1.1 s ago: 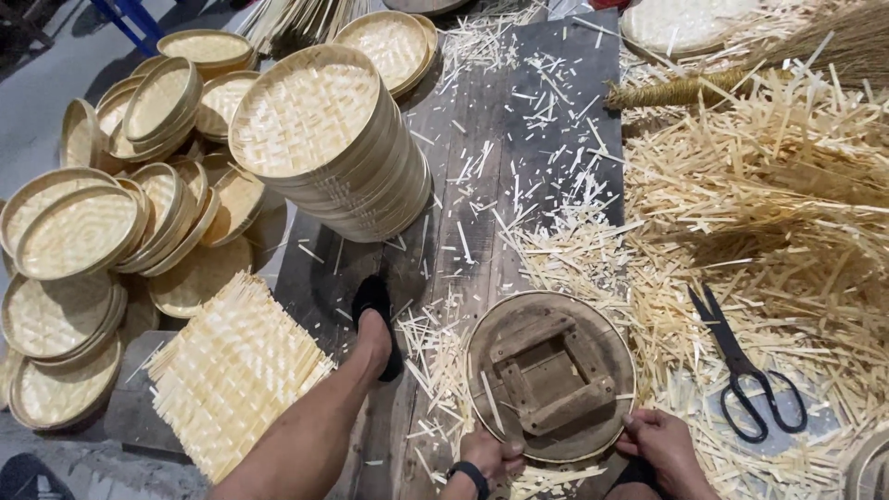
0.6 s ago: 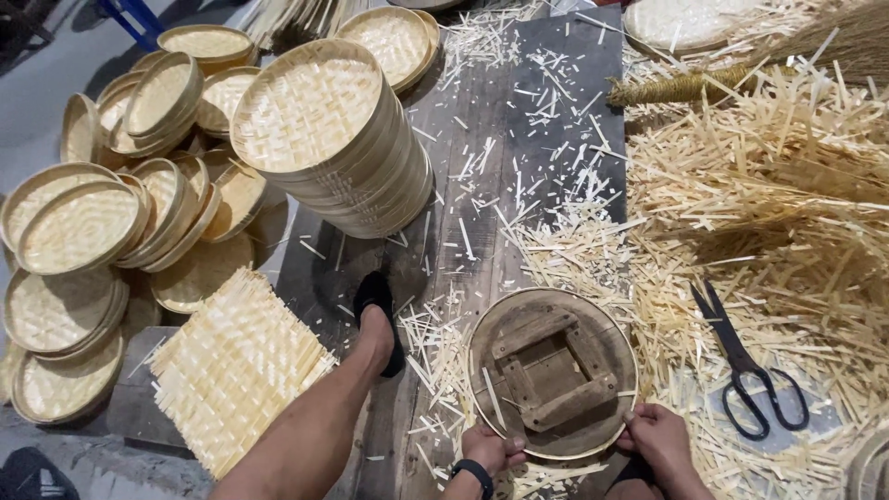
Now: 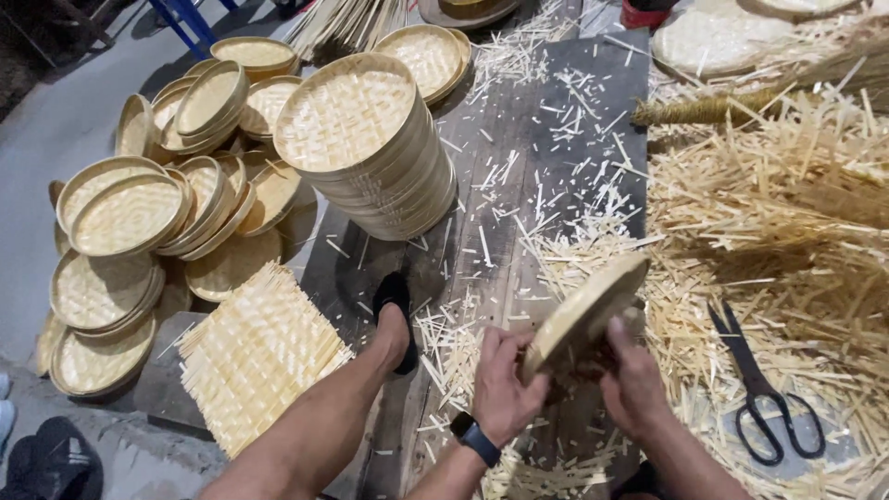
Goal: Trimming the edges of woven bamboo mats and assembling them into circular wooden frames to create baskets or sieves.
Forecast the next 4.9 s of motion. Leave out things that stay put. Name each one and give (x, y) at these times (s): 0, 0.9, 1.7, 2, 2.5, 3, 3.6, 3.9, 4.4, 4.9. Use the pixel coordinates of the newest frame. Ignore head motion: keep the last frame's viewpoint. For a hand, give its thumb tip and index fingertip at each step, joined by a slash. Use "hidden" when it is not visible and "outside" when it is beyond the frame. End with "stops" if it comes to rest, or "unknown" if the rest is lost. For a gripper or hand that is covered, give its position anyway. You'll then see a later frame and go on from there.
round woven bamboo tray: (583, 314) (517, 283) (581, 347) (589, 343) (594, 352) (594, 350) (348, 99) (345, 108) (338, 112) (337, 115)
round wooden block with feet: (590, 340) (614, 367) (602, 370) stops
left hand: (541, 370)/(532, 344) (413, 260)/(433, 267) (548, 303)/(531, 283) (626, 391)/(615, 361) (573, 463)/(585, 444) (544, 443)/(576, 430) (355, 159)/(370, 161) (340, 177)/(355, 155) stops
right hand: (617, 322)/(584, 343) (681, 403)/(650, 389) (648, 464)/(653, 452) (653, 465)/(655, 454) (657, 475)/(657, 467) (660, 475)/(662, 470) (674, 476)/(679, 469) (677, 472)/(680, 465) stops

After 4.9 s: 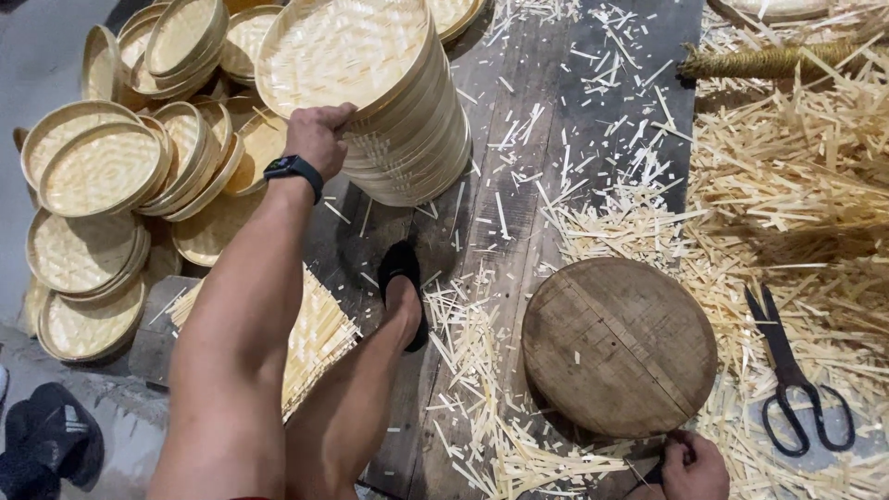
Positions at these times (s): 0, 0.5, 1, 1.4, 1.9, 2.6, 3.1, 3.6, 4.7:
round woven bamboo tray: (343, 50) (322, 69) stops
square woven bamboo mat: (308, 336) (308, 336) (264, 336) (262, 329) (267, 336) (215, 357) (582, 364) (584, 353) (591, 335)
left hand: (338, 130)/(355, 106) (331, 352)/(321, 305) (323, 396)/(296, 369) (308, 386)/(301, 380) (331, 392)/(313, 385) (192, 356)/(192, 325) (539, 439)/(563, 420) (503, 323)/(488, 316) (510, 326)/(489, 322)
right hand: (672, 443)/(675, 435) (660, 401)/(647, 418) (636, 435)/(627, 442) (640, 435)/(635, 440) (650, 420)/(647, 416) (665, 463)/(658, 457) (732, 370)/(695, 358) (668, 377)/(697, 382) (574, 400)/(603, 352)

